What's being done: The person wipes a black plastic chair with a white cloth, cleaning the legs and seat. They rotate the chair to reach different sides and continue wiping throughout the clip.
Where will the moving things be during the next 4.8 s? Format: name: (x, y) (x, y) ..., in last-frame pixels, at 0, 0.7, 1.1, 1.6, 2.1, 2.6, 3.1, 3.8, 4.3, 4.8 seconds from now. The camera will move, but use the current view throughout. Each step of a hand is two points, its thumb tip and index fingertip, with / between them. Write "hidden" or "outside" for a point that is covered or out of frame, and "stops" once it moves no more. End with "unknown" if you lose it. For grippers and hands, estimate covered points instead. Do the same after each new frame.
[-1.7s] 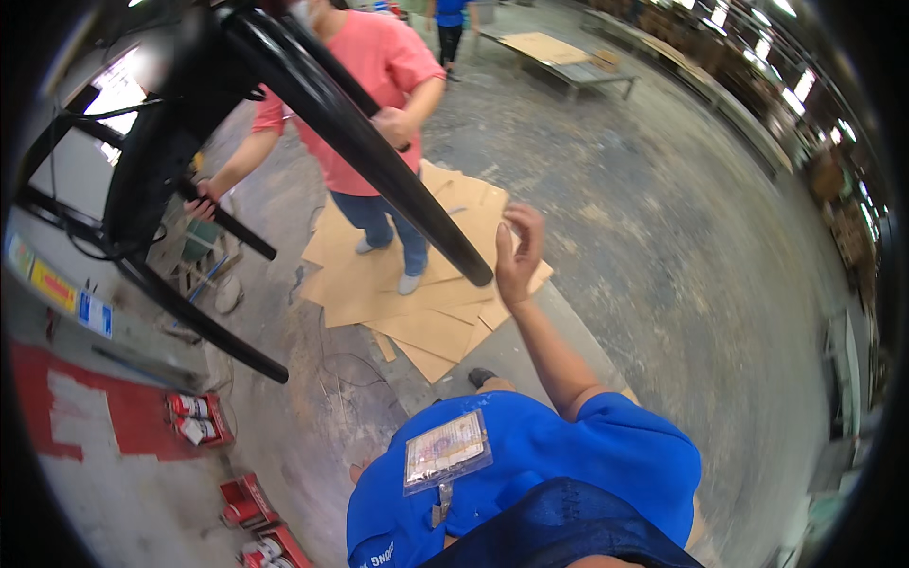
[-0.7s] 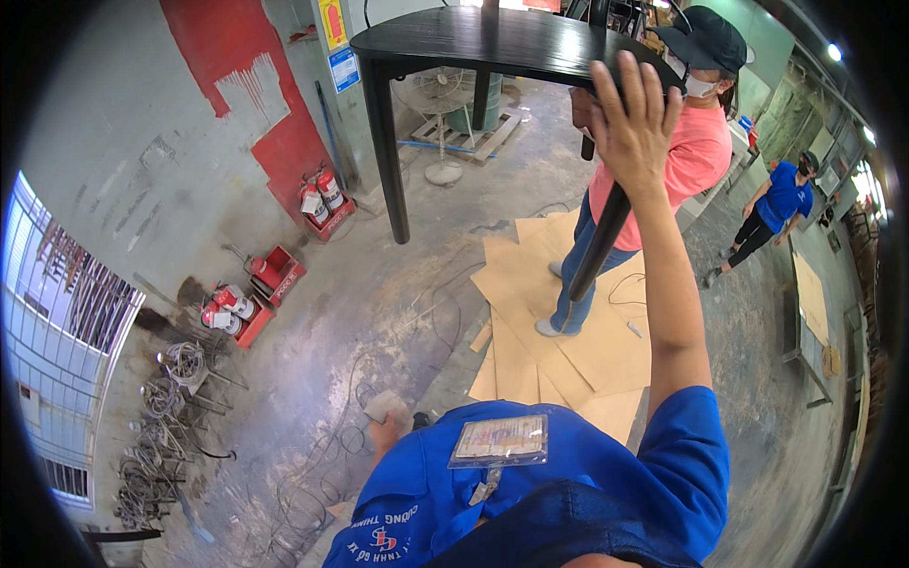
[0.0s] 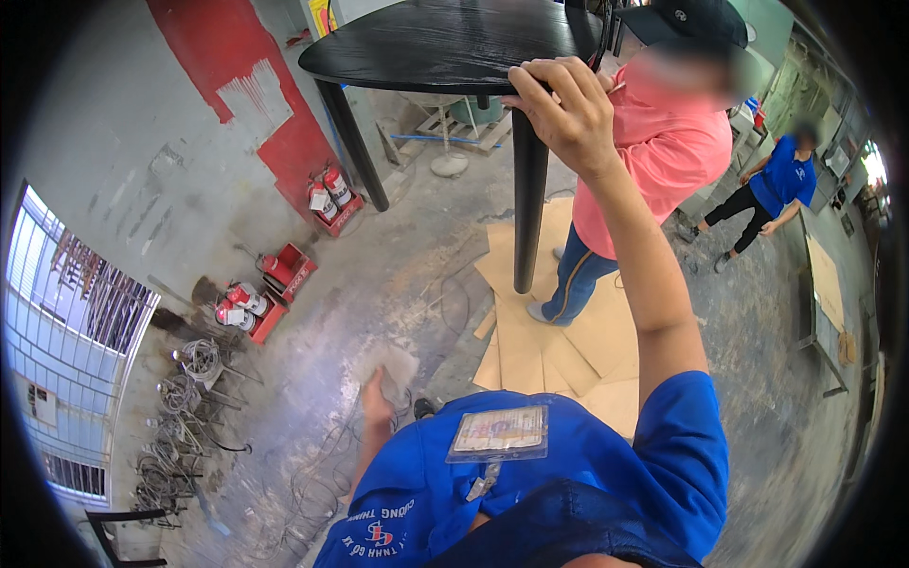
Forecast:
black chair: (454, 45) (460, 37) (437, 40) (425, 53) (417, 57) (442, 64) (411, 89) (380, 66) (367, 83) (365, 91)
white cloth: (389, 366) (422, 141) (418, 138) (392, 93) (303, 84) (507, 170) (520, 207) (513, 276) (513, 292) (541, 258)
left hand: (382, 366)/(384, 359) (390, 105)/(403, 84) (366, 97)/(391, 74) (409, 115)/(390, 82) (309, 95)/(323, 80) (480, 184)/(502, 159) (521, 238)/(512, 219) (536, 280)/(519, 260) (525, 307)/(509, 287) (548, 290)/(525, 252)
right hand: (508, 98)/(516, 72) (458, 123)/(470, 99) (463, 124)/(473, 104) (452, 132)/(455, 111) (486, 150)/(504, 110) (490, 231)/(511, 208) (493, 303)/(506, 285) (483, 314)/(492, 298) (482, 324)/(492, 301) (494, 333)/(504, 310)

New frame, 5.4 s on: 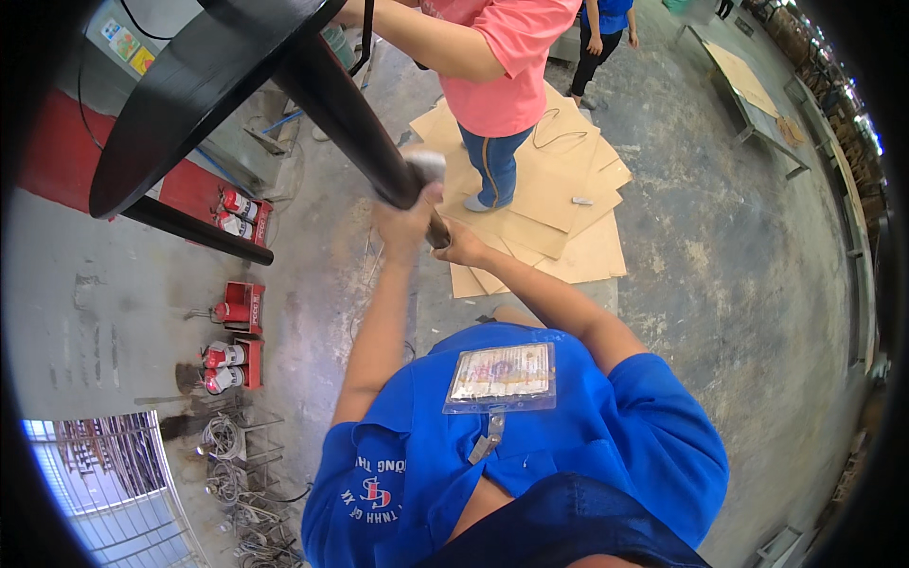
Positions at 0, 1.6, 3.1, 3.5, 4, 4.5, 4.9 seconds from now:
black chair: (220, 78) (199, 93) (211, 132) (167, 174) (171, 172) (164, 186) (164, 173)
white cloth: (423, 168) (418, 230) (451, 126) (306, 34) outside outside outside
left hand: (441, 187)/(418, 176) (443, 238)/(427, 240) (431, 185)/(402, 204) (413, 205)/(382, 214) (393, 216)/(387, 223) (391, 238)/(367, 247) (391, 249)/(390, 253)
right hand: (433, 254)/(429, 226) outside (466, 91)/(433, 106) (286, 21)/outside outside outside outside

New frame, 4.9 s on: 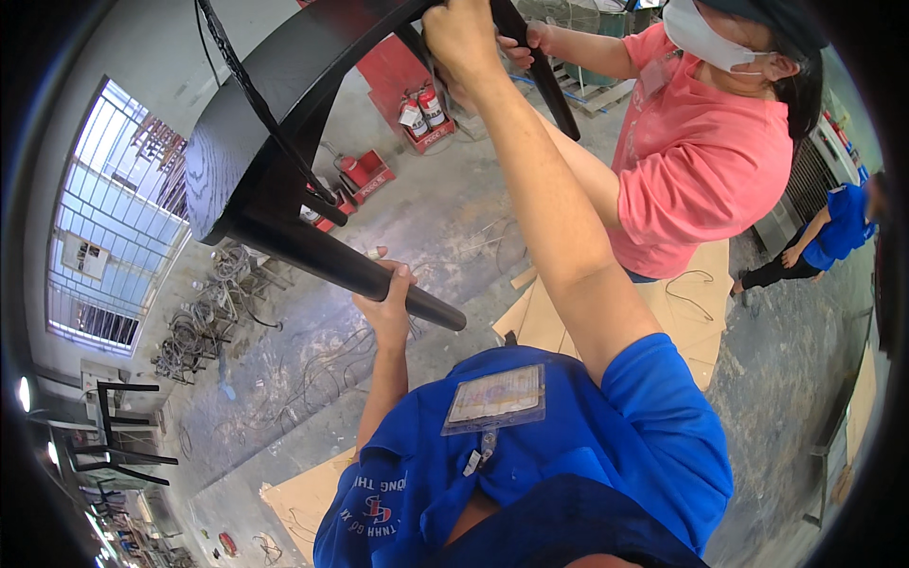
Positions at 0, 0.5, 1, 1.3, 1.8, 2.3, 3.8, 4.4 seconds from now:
black chair: (291, 92) (275, 102) (276, 110) (269, 115) (246, 137) (234, 124) (244, 131) (224, 182)
white cloth: (439, 7) (414, 24) (385, 46) (391, 45) (416, 49) (242, 189) (176, 222) (333, 166)
left hand: (399, 266)/(398, 267) (393, 269)/(374, 255) (394, 267)/(371, 255) (392, 266)/(368, 254) (370, 280)/(351, 272) (361, 272)/(343, 265) (349, 302)/(326, 283) (274, 316)/(262, 310)
right hand: (435, 7)/outside (437, 13)/outside (359, 58)/(338, 7) (384, 36)/outside (396, 66)/(400, 4) (232, 226)/(198, 191) (185, 257)/(149, 233) (326, 173)/(333, 124)

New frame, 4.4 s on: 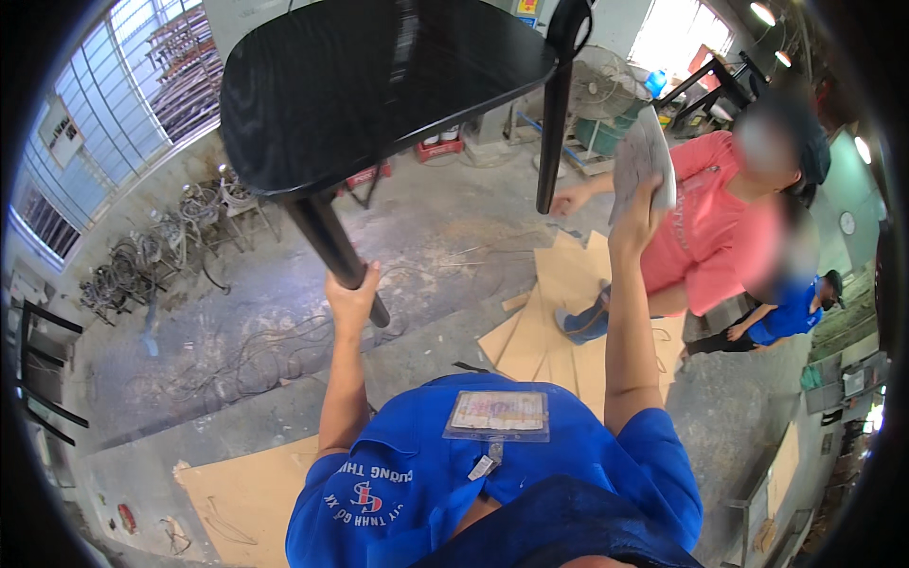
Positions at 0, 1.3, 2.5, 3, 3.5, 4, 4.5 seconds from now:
black chair: (391, 85) (253, 129) (255, 150) (243, 142) (198, 151) (185, 147) (186, 163)
white cloth: (642, 163) (524, 15) hidden outside outside hidden (294, 110)
left hand: (374, 263)/(353, 251) (457, 210)/(403, 182) (461, 228)/(428, 215) (447, 226)/(414, 218) (393, 247)/(361, 231) (367, 259)/(338, 245) (353, 279)/(330, 265)
right hand: (657, 170)/(645, 136) outside unknown

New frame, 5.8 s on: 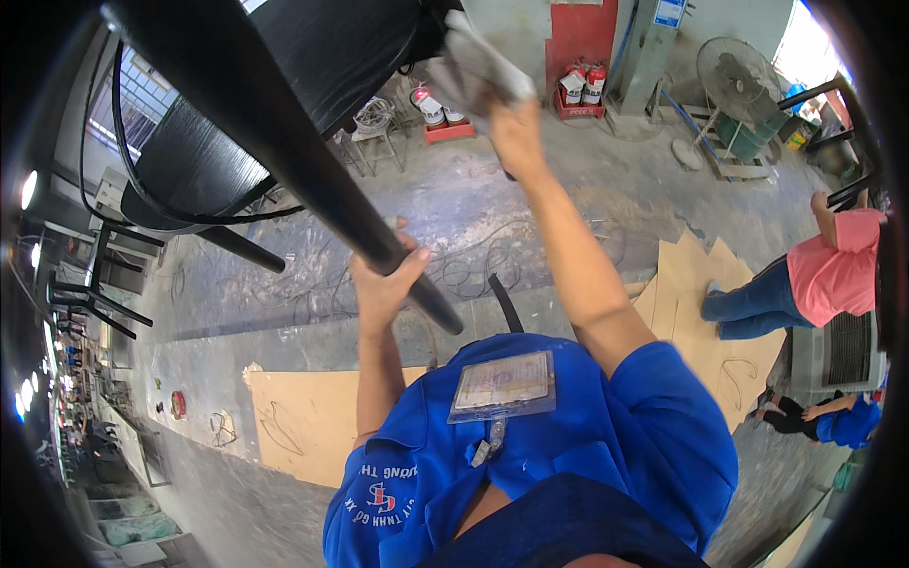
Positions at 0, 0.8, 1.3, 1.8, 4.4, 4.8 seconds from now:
black chair: (284, 92) (276, 100) (385, 12) (345, 11) (270, 64) (276, 43)
white cloth: (476, 71) (489, 127) (495, 161) (475, 184) hidden hidden
left hand: (424, 253)/(408, 237) (410, 93)/(327, 89) outside (338, 36)/(305, 31) unknown
right hand: (484, 87)/(484, 61) (446, 183)/(438, 164) (468, 173)/(478, 147) (446, 198)/(464, 162) (419, 135)/(421, 135) (407, 149)/(415, 151)

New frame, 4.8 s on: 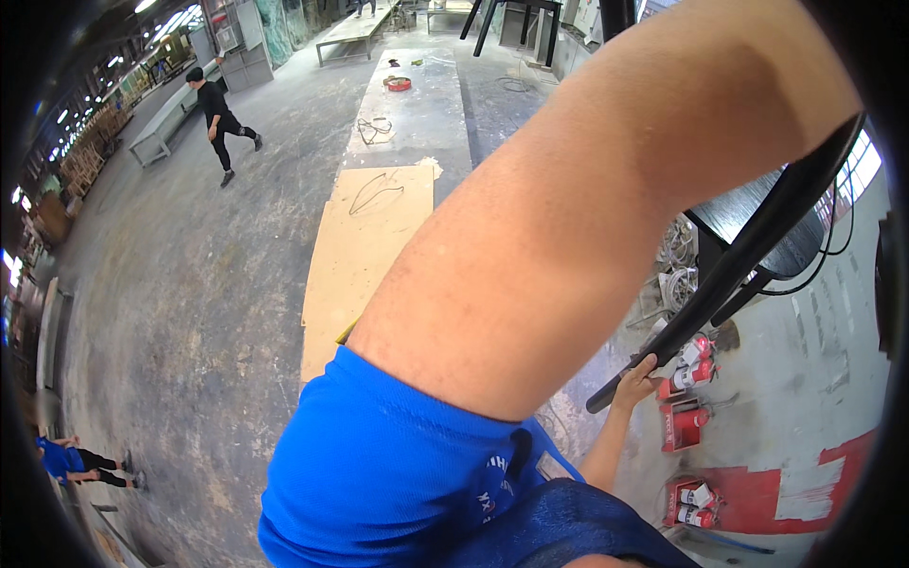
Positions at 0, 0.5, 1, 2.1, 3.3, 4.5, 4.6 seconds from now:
black chair: (760, 227) (727, 189) (738, 184) (688, 153) (686, 150) (670, 138) (671, 136)
white cloth: hidden hidden (701, 415) (666, 363) (701, 345) (688, 326) (689, 326)
left hand: outside outside outside (566, 196)/(553, 160) (643, 121)/(638, 90) (596, 135)/(590, 118) (597, 136)/(591, 119)
right hand: (652, 353)/(648, 358) (672, 371)/(687, 371) (693, 401)/(705, 401) (661, 352)/(653, 352) (693, 336)/(701, 331) (675, 321)/(683, 316) (677, 321)/(685, 317)

